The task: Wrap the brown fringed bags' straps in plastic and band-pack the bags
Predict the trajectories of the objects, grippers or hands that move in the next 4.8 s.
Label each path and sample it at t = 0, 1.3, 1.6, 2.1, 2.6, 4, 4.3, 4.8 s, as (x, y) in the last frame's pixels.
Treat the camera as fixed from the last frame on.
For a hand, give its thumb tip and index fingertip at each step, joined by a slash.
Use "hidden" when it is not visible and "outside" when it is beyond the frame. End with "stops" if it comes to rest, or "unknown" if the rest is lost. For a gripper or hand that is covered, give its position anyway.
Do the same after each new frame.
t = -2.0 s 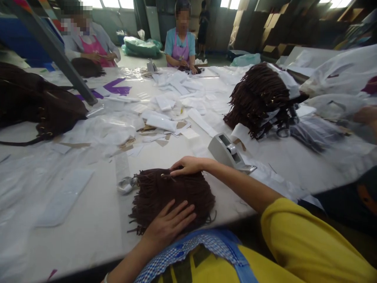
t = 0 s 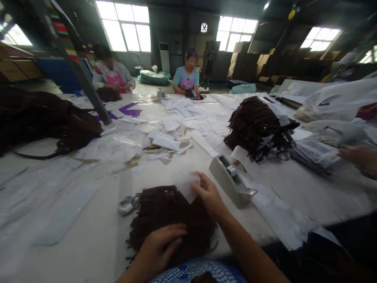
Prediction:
brown fringed bag: (170, 220) (174, 230) (174, 230) (174, 230) (174, 230) (174, 230) (174, 230) (174, 222)
small white wrapping sheet: (187, 186) (169, 209) (172, 200) (182, 187) (177, 197) (183, 183) (178, 171) (188, 209)
small white wrapping sheet: hidden hidden hidden (123, 200) (143, 203) hidden hidden (169, 171)
left hand: (179, 237)/(186, 230) (168, 192)/(169, 197) (165, 186)/(167, 188) (134, 175)/(137, 174) (155, 184)/(155, 173) (151, 161)/(149, 155) (172, 169)/(171, 169) (168, 193)/(171, 188)
right hand: (193, 184)/(191, 173) (170, 192)/(171, 197) (169, 182)/(172, 190) (178, 178)/(185, 186) (176, 187)/(177, 191) (183, 170)/(179, 164) (184, 169)/(184, 166) (192, 202)/(193, 205)

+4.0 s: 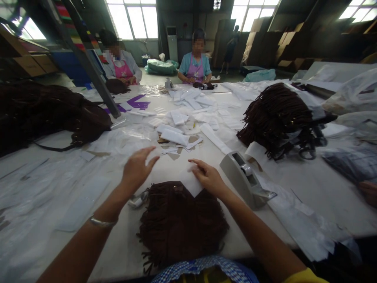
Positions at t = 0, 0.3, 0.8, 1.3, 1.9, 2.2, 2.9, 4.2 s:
small white wrapping sheet: (192, 180) (187, 168) (198, 209) (185, 203) (178, 206) (179, 212) (175, 216) (173, 214)
left hand: (159, 157)/(157, 150) (182, 167)/(180, 166) (177, 191)/(180, 186) (179, 200)/(181, 193) (162, 209)/(162, 204) (177, 208)/(175, 205) (177, 208)/(175, 207) (172, 218)/(174, 211)
right hand: (193, 168)/(189, 161) (195, 168)/(194, 164) (203, 203)/(203, 205) (184, 194)/(181, 197) (185, 196)/(182, 197) (183, 205)/(181, 203) (185, 211)/(182, 209) (174, 214)/(179, 216)

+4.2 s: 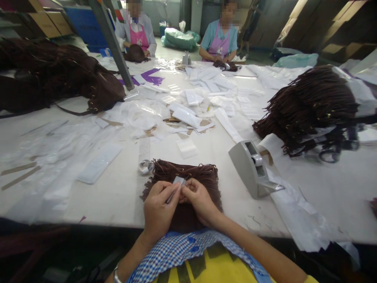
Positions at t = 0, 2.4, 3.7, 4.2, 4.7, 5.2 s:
brown fringed bag: (181, 198) hidden (174, 192) (177, 193) (178, 194) (182, 196)
small white wrapping sheet: (178, 186) hidden (173, 193) (174, 192) stops
right hand: (180, 185)/(184, 189) (289, 193)/(284, 196) (177, 186)/(183, 193) (186, 190)/(182, 191) (184, 190)/(180, 176) (267, 173)/(267, 170)

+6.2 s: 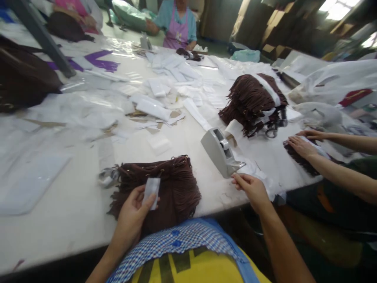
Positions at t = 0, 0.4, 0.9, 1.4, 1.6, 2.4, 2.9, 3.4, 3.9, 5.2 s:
small white wrapping sheet: (151, 193) (151, 192) (151, 192) (153, 195) (151, 193) (155, 180) (153, 182) (153, 182) (150, 182) (155, 176)
left hand: (156, 194)/(151, 187) (156, 196)/(151, 188) (156, 199)/(151, 189) (156, 201)/(154, 188) (156, 199)/(153, 188) (158, 196)/(154, 175) (167, 219)/(170, 200) (168, 224)/(172, 210) (139, 196)/(144, 181) (170, 199)/(175, 184)
right hand: (230, 173)/(230, 176) (151, 197)/(154, 206) (151, 197)/(163, 204) (161, 195)/(159, 205) (168, 185)/(163, 184) (168, 200)/(162, 179) (177, 215)/(168, 199) (180, 202)/(174, 200) (165, 202)/(159, 198) (208, 152)/(203, 146)

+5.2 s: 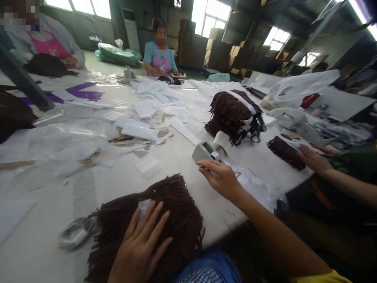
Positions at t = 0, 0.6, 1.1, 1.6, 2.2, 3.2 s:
brown fringed bag: (150, 228) (148, 230) (149, 236) (150, 230) (154, 239) (151, 236)
small white wrapping sheet: (144, 208) (140, 220) stops
folded white rectangular sheet: (138, 130) (136, 130) (141, 115) outside (144, 279) (174, 253)
left hand: (165, 235)/(169, 213) (161, 244)/(169, 231) outside/(163, 260) (132, 280)/(154, 249) outside/(152, 258) outside/(172, 268)
right hand: (200, 169)/(194, 164) (146, 142)/(145, 132) (149, 125)/(149, 126) outside (176, 281)/(165, 277) (197, 249)/(188, 247)

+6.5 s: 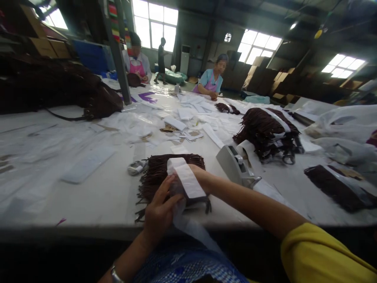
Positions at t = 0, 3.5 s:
brown fringed bag: (174, 181) (184, 183)
long white banding strip: (187, 181) (180, 175)
left hand: (177, 200)/(184, 196) (172, 211)/(185, 202)

